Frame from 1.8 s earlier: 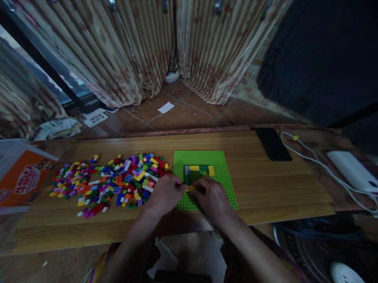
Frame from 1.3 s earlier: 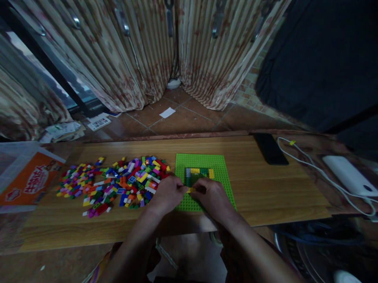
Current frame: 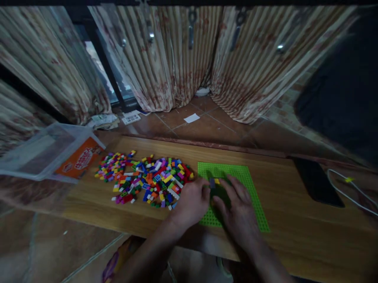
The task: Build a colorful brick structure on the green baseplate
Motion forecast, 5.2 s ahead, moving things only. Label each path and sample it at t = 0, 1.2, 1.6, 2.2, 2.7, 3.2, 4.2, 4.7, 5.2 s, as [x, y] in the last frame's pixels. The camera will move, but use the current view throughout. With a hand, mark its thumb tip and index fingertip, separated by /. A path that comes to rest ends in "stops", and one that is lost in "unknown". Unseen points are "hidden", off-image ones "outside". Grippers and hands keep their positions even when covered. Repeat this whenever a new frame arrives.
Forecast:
orange square brick: hidden hidden hidden [149, 174] [142, 172] [123, 154] [115, 152] stops
left hand: [208, 189]/[214, 189] [199, 178]/[207, 179] [149, 174]/[153, 170] [148, 179]/[153, 177] [148, 175]/[150, 174] [129, 155]/[128, 156] [118, 152]/[121, 152] stops
right hand: [219, 196]/[221, 181] [210, 199]/[214, 180] [196, 196]/[193, 188] [177, 192]/[176, 180] [194, 185]/[190, 179] [185, 183]/[183, 179] [165, 186]/[162, 183] [167, 178]/[164, 174] [168, 172]/[165, 171]

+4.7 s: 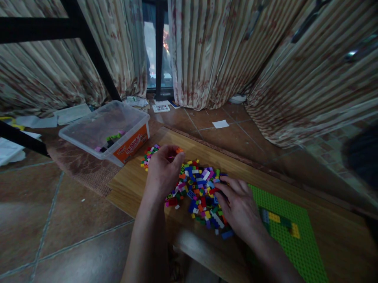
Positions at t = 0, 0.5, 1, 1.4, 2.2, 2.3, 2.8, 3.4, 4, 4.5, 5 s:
orange square brick: [180, 151] [178, 151] [170, 145] [169, 144] [176, 150] [175, 151] [185, 158] [213, 186] [263, 221] [245, 218] hidden
blue rectangular brick: hidden hidden hidden hidden [194, 170] [194, 172] [210, 164] [304, 241] [286, 245] stops
left hand: [186, 152]/[183, 152] [185, 151]/[182, 150] [176, 144]/[173, 145] [172, 144]/[171, 145] [180, 151]/[178, 151] [180, 150]/[178, 151] [194, 163]/[190, 160] [223, 193]/[221, 190] [275, 230]/[282, 226] [252, 222]/[260, 227] [272, 226]/[273, 222]
right hand: [219, 192]/[214, 186] [223, 186]/[216, 183] [186, 175]/[182, 167] [208, 189]/[203, 185] [202, 167]/[193, 169] [200, 168]/[191, 173] [214, 167]/[210, 166] [316, 250]/[298, 239] [298, 250]/[289, 239] [290, 250]/[283, 243] [288, 250]/[281, 241]

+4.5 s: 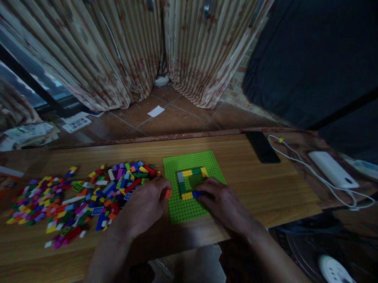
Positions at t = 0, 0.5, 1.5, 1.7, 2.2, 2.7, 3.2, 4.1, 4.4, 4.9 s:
left hand: [162, 197]/[171, 196] [178, 189]/[181, 183] [193, 193]/[190, 196] [193, 188]/[191, 195] [125, 156]/[131, 160] [74, 164]/[80, 164] [48, 171]/[52, 170] outside outside outside
right hand: [199, 196]/[194, 194] [199, 196]/[193, 193] [198, 196]/[195, 193] [220, 171]/[217, 172] [214, 174]/[212, 173] [162, 198]/[156, 199] [154, 190]/[149, 188] [148, 196]/[147, 192] [135, 203]/[131, 200] [139, 200]/[133, 198]

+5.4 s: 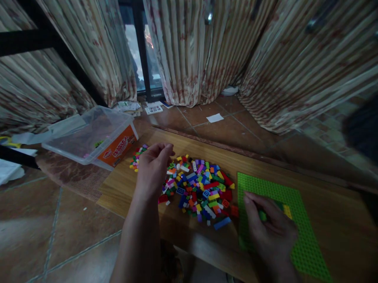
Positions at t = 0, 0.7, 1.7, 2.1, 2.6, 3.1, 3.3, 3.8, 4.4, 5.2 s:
small blue square brick: hidden hidden hidden hidden hidden hidden hidden [193, 179] [194, 177] [234, 190]
small gray brick: hidden hidden hidden hidden hidden hidden hidden [189, 178] [190, 176] [228, 187]
left hand: [173, 145]/[174, 150] [200, 158]/[202, 161] [193, 156]/[193, 157] [191, 156]/[192, 157] [188, 158]/[188, 158] [190, 182]/[193, 175] [190, 180]/[193, 174] [183, 185]/[198, 175] [191, 183]/[198, 176] [241, 202]/[241, 187]
right hand: [246, 201]/[243, 198] [246, 208]/[240, 205] [238, 207]/[232, 203] [237, 208]/[231, 203] [239, 208]/[233, 203] [242, 211]/[235, 206] [242, 211]/[235, 208] [239, 211]/[232, 206] [241, 211]/[233, 207] [242, 203]/[244, 192]

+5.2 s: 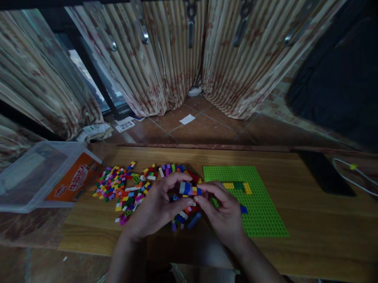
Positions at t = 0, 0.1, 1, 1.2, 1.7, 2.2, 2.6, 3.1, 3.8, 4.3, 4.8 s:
small blue square brick: [188, 189] [188, 189] [176, 180] [177, 182] [185, 185] [186, 184] [179, 182] [184, 184] [180, 181] [190, 187] [181, 181]
small gray brick: [182, 188] [182, 187] [170, 180] [173, 182] [180, 184] [181, 184] [175, 182] [179, 185] [176, 182] [185, 186] [177, 180]
small purple brick: hidden hidden hidden hidden hidden hidden [183, 190] [187, 191] [184, 190] [191, 195] [194, 191]
tiny blue brick: [199, 191] [199, 192] [196, 190] [189, 190] hidden hidden hidden hidden hidden hidden hidden
tiny orange brick: [194, 189] [194, 190] [183, 184] [184, 185] [191, 187] hidden hidden hidden hidden hidden hidden
left hand: [193, 198]/[193, 184] [194, 198]/[194, 188] [185, 188]/[183, 186] [183, 189]/[182, 186] [188, 192]/[190, 189] [194, 193]/[193, 192] [186, 190]/[184, 187] [190, 192]/[189, 189] [186, 189]/[187, 186] [190, 193]/[192, 184] [185, 188]/[185, 179]
right hand: [198, 198]/[197, 188] [197, 200]/[195, 189] [194, 196]/[192, 190] [190, 194]/[186, 188] [188, 195]/[190, 186] [194, 191]/[194, 187] [192, 193]/[188, 188] [188, 196]/[188, 193] [188, 197]/[185, 196] [189, 197]/[191, 193] [191, 196]/[189, 191]

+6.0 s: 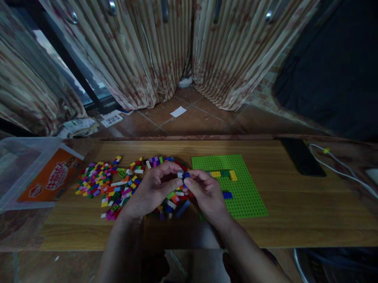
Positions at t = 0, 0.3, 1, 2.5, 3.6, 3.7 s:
small blue square brick: [187, 175] [232, 170] [236, 182] [238, 183] [243, 184] [243, 184]
small gray brick: [180, 175] [171, 169] [190, 169] hidden hidden hidden
left hand: [186, 181]/[184, 176] [176, 174]/[176, 166] [193, 175]/[196, 166] [238, 201]/[239, 194] [245, 187]/[239, 183] [239, 173]/[233, 171]
right hand: [185, 180]/[185, 179] [230, 175]/[231, 171] [233, 183]/[237, 182] [237, 181]/[238, 186] [250, 175]/[251, 187] [261, 174]/[260, 187]

